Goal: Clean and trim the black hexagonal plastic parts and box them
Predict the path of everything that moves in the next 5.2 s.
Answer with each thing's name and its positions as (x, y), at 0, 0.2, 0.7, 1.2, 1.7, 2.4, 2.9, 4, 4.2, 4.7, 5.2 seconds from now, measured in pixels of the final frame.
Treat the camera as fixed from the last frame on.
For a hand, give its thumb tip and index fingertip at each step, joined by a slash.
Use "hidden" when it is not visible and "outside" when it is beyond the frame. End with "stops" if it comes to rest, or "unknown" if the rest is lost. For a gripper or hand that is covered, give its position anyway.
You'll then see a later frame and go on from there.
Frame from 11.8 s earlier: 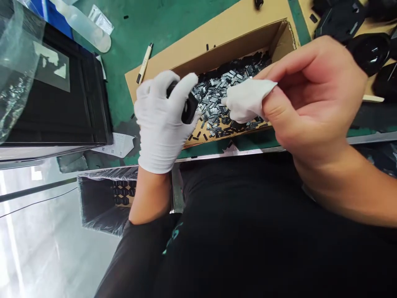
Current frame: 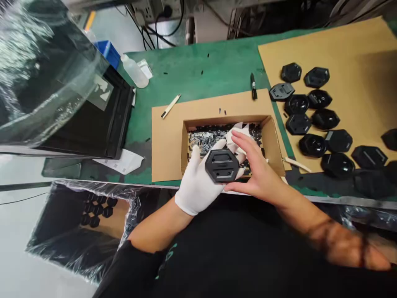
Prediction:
black hexagonal plastic part with two grooves: (221, 166) (220, 170) (224, 179) (230, 182) (236, 191) (245, 189) (235, 205) (245, 198) (247, 198) (248, 201) (251, 198)
left hand: (197, 144)/(222, 137) (186, 147)/(220, 144) (188, 153)/(225, 149) (193, 157)/(233, 155) (195, 164)/(234, 158) (230, 180)/(243, 171) unknown
right hand: (221, 189)/(230, 138) (220, 199)/(220, 149) (225, 210)/(225, 158) (233, 216)/(232, 163) (238, 224)/(241, 173) (238, 210)/(246, 181) (222, 227)/(231, 193) (247, 191)/(244, 183) (248, 191)/(248, 182) (258, 194)/(257, 187) (258, 187)/(257, 182)

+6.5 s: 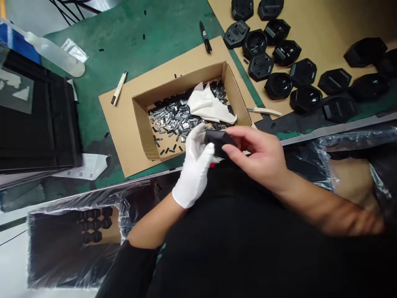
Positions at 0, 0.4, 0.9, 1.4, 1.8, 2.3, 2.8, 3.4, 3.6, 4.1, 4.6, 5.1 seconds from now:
black hexagonal plastic part with two grooves: (219, 142) (205, 151) (188, 151) (185, 152) (184, 154) (182, 153) (175, 149) (172, 161) (169, 162) (153, 152) (146, 153) (155, 158)
white wiping cloth: (209, 104) (209, 104) (209, 104) (209, 104) (209, 104) (209, 104) (209, 104) (202, 100) (201, 101) (174, 141) (189, 152) (195, 126)
cream-handled flush cutters: (259, 114) (259, 115) (265, 136) (207, 156) (204, 156) (199, 155) (258, 108) (255, 111) (254, 112) (253, 115) stops
left hand: (216, 140)/(208, 131) (189, 130)/(204, 135) (153, 129)/(184, 134) (155, 135)/(186, 127) (152, 138)/(186, 133) (151, 134)/(185, 131) (161, 131)/(174, 131) (148, 129)/(187, 145) (132, 130)/(182, 143) (130, 129)/(165, 130) (106, 131)/(151, 137) (111, 133)/(157, 139)
right hand: (218, 151)/(215, 141) (248, 132)/(257, 104) (254, 146)/(253, 120) (207, 169)/(198, 131) (206, 171)/(197, 132) (202, 166)/(194, 147) (249, 120)/(259, 94) (210, 120)/(212, 116) (210, 113)/(209, 113) (180, 167)/(168, 171) (207, 154)/(196, 147) (195, 142)/(188, 136)

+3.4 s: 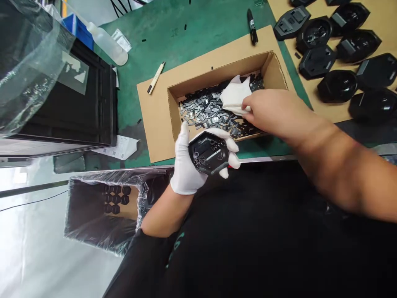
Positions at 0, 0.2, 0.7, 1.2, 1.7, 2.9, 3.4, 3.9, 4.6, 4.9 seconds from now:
black hexagonal plastic part with two grooves: (208, 152) (205, 153) (188, 141) (183, 141) (191, 147) (217, 151) (231, 145) stops
white wiping cloth: (236, 95) (237, 95) (207, 134) (220, 147) (231, 120) (239, 114) stops
left hand: (190, 117)/(227, 139) (174, 116)/(222, 136) (171, 116)/(202, 120) (152, 114)/(190, 125) (155, 117)/(196, 128) unknown
right hand: (242, 117)/(245, 113) (247, 108)/(246, 109) (211, 160)/(200, 162) (246, 152)/(236, 141) (234, 136)/(228, 129) (219, 175)/(206, 144) (228, 173)/(213, 124) (231, 169)/(210, 131) (240, 160)/(218, 135) (242, 158)/(213, 130)

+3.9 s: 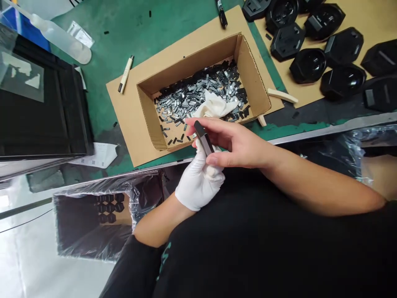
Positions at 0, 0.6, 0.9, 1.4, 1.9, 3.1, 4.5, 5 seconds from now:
black hexagonal plastic part with two grooves: (205, 142) (210, 142) (207, 141) (214, 149) (215, 160) (220, 150) (218, 142) (217, 144)
left hand: (204, 147)/(206, 151) (206, 145)/(208, 152) (205, 146)/(206, 153) (217, 150)/(207, 147) (213, 142)/(207, 146) (221, 148)/(215, 147) (218, 142)/(217, 146) (220, 143)/(216, 146)
right hand: (204, 166)/(182, 129) (210, 156)/(189, 132) (213, 154)/(185, 127) (214, 160)/(201, 140) (221, 194)/(195, 135) (227, 186)/(212, 126) (230, 157)/(204, 117) (226, 158)/(203, 125)

